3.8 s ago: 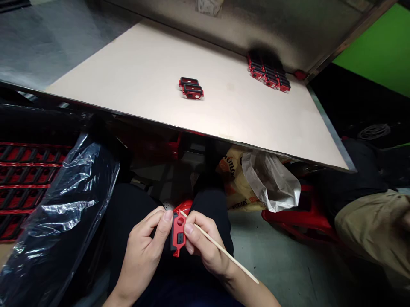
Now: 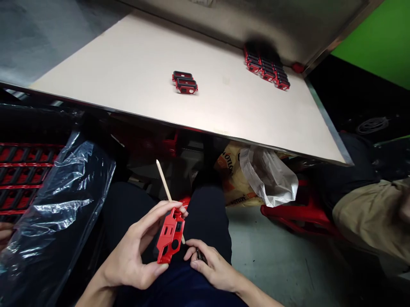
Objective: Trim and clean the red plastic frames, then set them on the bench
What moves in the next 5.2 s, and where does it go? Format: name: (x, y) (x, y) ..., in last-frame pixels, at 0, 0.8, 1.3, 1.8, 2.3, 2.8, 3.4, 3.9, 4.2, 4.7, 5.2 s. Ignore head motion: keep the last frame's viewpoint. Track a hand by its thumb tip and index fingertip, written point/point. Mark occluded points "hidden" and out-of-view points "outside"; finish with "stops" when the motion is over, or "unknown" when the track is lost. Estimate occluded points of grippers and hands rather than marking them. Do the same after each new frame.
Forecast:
red and black plastic frame: (171, 235) (194, 247) (197, 248) (195, 248) (197, 246) (171, 251) (180, 261) (185, 258) (186, 256) (185, 256) (181, 257)
pointed wooden stick: (170, 201) (182, 201) (189, 203) (188, 204) (188, 204) (155, 203) (150, 215) (160, 215) (163, 214) (160, 212) (150, 211)
metal nail clipper: (199, 254) (218, 245) (211, 265) (210, 262) (211, 256) (215, 226) (201, 252) (202, 249) (202, 245) (207, 242) (207, 245)
left hand: (173, 260)/(180, 205) (176, 251)/(196, 213) (178, 257)/(196, 215) (177, 251)/(195, 215) (179, 253)/(196, 214) (164, 259)/(174, 214) (170, 255)/(184, 224) (169, 251)/(189, 221) (168, 252)/(189, 220) (170, 249)/(192, 217) (169, 251)/(186, 219)
right hand: (188, 266)/(182, 246) (226, 269)/(219, 235) (211, 273)/(205, 256) (211, 268)/(205, 253) (211, 262)/(205, 251) (223, 241)/(220, 221) (203, 268)/(199, 245) (201, 259)/(196, 245) (203, 252)/(195, 242) (205, 245)/(199, 239) (212, 254)/(206, 241)

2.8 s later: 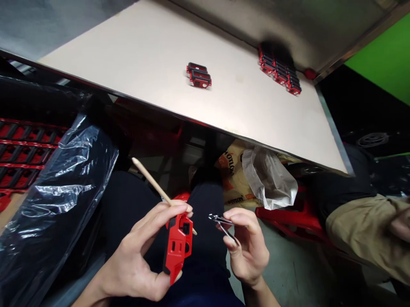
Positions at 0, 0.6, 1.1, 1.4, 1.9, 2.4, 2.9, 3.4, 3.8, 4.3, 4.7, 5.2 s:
red and black plastic frame: (178, 244) (187, 254) (192, 252) stops
pointed wooden stick: (163, 195) (159, 207) (168, 208) (171, 207) (168, 204) (159, 202) (162, 204) (163, 202) (164, 201) (158, 202) (161, 202) (163, 202)
metal nail clipper: (222, 223) (213, 247) (212, 245) (212, 241) (217, 237) (218, 241) (210, 243) (209, 238) (210, 237) (219, 242) (210, 242) (209, 242)
left hand: (168, 251)/(185, 207) (175, 248)/(195, 218) (173, 244)/(199, 216) (172, 245)/(198, 215) (175, 242)/(202, 212) (174, 244)/(197, 213) (172, 242)/(196, 214) (170, 239)/(196, 211) (172, 239)/(198, 212) (171, 242)/(196, 214) (175, 240)/(198, 213) (176, 239)/(201, 213)
right hand: (230, 238)/(229, 219) (212, 263)/(212, 240) (211, 254)/(206, 240) (214, 248)/(205, 237) (215, 241)/(208, 234) (223, 250)/(217, 236) (213, 248)/(206, 239) (213, 243)/(204, 235) (213, 239)/(205, 233) (223, 246)/(219, 235) (213, 251)/(207, 237) (216, 250)/(204, 241)

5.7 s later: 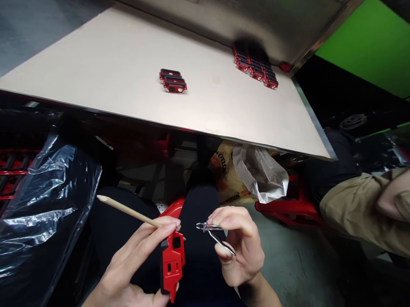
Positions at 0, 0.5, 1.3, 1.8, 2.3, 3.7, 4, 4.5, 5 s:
red and black plastic frame: (172, 265) (172, 262) (171, 264) (169, 263) (166, 262) (167, 258) (172, 246) (175, 234) (177, 232)
pointed wooden stick: (139, 217) (143, 213) (145, 215) (159, 213) (160, 213) (160, 209) (186, 192) (188, 198) (190, 198)
metal nail clipper: (213, 231) (206, 217) (218, 252) (202, 247) (206, 251) (203, 244) (202, 240) (200, 233) (199, 227)
left hand: (161, 259)/(179, 223) (161, 256)/(178, 220) (163, 258)/(178, 223) (162, 277)/(178, 227) (160, 278)/(176, 225) (163, 271)/(175, 220) (166, 261)/(177, 214) (167, 247)/(178, 209) (175, 250)/(176, 205)
right hand: (223, 252)/(218, 228) (197, 221)/(195, 223) (197, 236)/(177, 237) (194, 247)/(173, 280) (197, 249)/(170, 268) (178, 245)/(178, 246) (191, 219)/(189, 232) (189, 226)/(186, 232) (183, 226)/(187, 234)

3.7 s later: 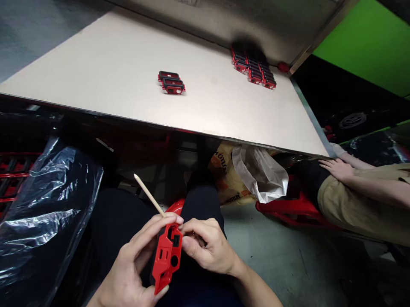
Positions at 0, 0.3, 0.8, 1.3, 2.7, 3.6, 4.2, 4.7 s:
red and black plastic frame: (167, 257) (172, 244) (175, 233) (177, 231) (181, 220) (171, 234) (171, 228) (173, 228)
pointed wooden stick: (160, 209) (185, 192) (187, 197) (189, 198) (202, 217) (187, 205) stops
metal nail clipper: (202, 243) (201, 239) (200, 232) (198, 226) (207, 239) (193, 234) (191, 236) hidden
left hand: (163, 271)/(174, 220) (166, 260)/(176, 213) (167, 247)/(177, 209) (175, 249)/(175, 205) (173, 224)/(176, 210) (177, 250)/(170, 208) (158, 219)/(166, 200) (176, 247)/(168, 206)
right hand: (177, 244)/(177, 245) (190, 218)/(189, 231) (188, 226)/(185, 232) (182, 226)/(186, 233) (185, 226)/(185, 236) (177, 238)/(177, 248) (170, 237)/(181, 246) (178, 231)/(182, 247)

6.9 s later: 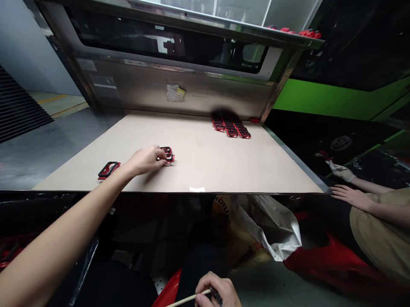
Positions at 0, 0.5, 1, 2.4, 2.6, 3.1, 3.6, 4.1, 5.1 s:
red and black plastic frame: (167, 159) (138, 273) (126, 289) outside outside outside outside outside outside
pointed wooden stick: hidden outside outside (177, 304) (172, 306) (173, 306) (175, 298) (178, 298) (181, 297)
metal nail clipper: hidden (222, 298) outside hidden hidden hidden hidden hidden hidden
left hand: (171, 160)/(166, 162) (139, 268)/(138, 285) (136, 287)/(132, 305) (158, 299)/outside (159, 298)/outside (153, 297)/outside outside outside outside

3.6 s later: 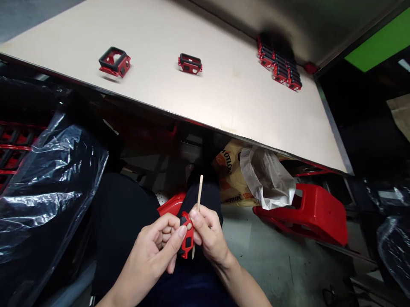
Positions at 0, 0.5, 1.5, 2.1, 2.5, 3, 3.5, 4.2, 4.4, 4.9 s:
red and black plastic frame: (186, 235) (186, 232) (185, 235) (188, 220) (185, 224) (189, 225) (189, 223) (186, 226) stops
pointed wooden stick: (197, 215) (201, 216) (203, 216) (213, 223) (210, 232) (215, 222) (221, 226) (223, 232) (218, 228) (214, 224)
left hand: (190, 225)/(184, 244) (189, 222)/(184, 241) (188, 222)/(186, 240) (180, 218)/(177, 219) (187, 222)/(191, 212) (185, 219)/(188, 219) (185, 219)/(192, 215) (188, 241)/(180, 202) (188, 241)/(179, 200) (185, 241)/(186, 202)
right hand: (191, 211)/(190, 229) (189, 216)/(192, 228) (197, 209)/(190, 230) (192, 227)/(188, 234) (190, 236)/(182, 240) (194, 222)/(193, 232) (195, 227)/(189, 233) (199, 244)/(184, 244) (198, 235)/(185, 244) (196, 226)/(188, 237)

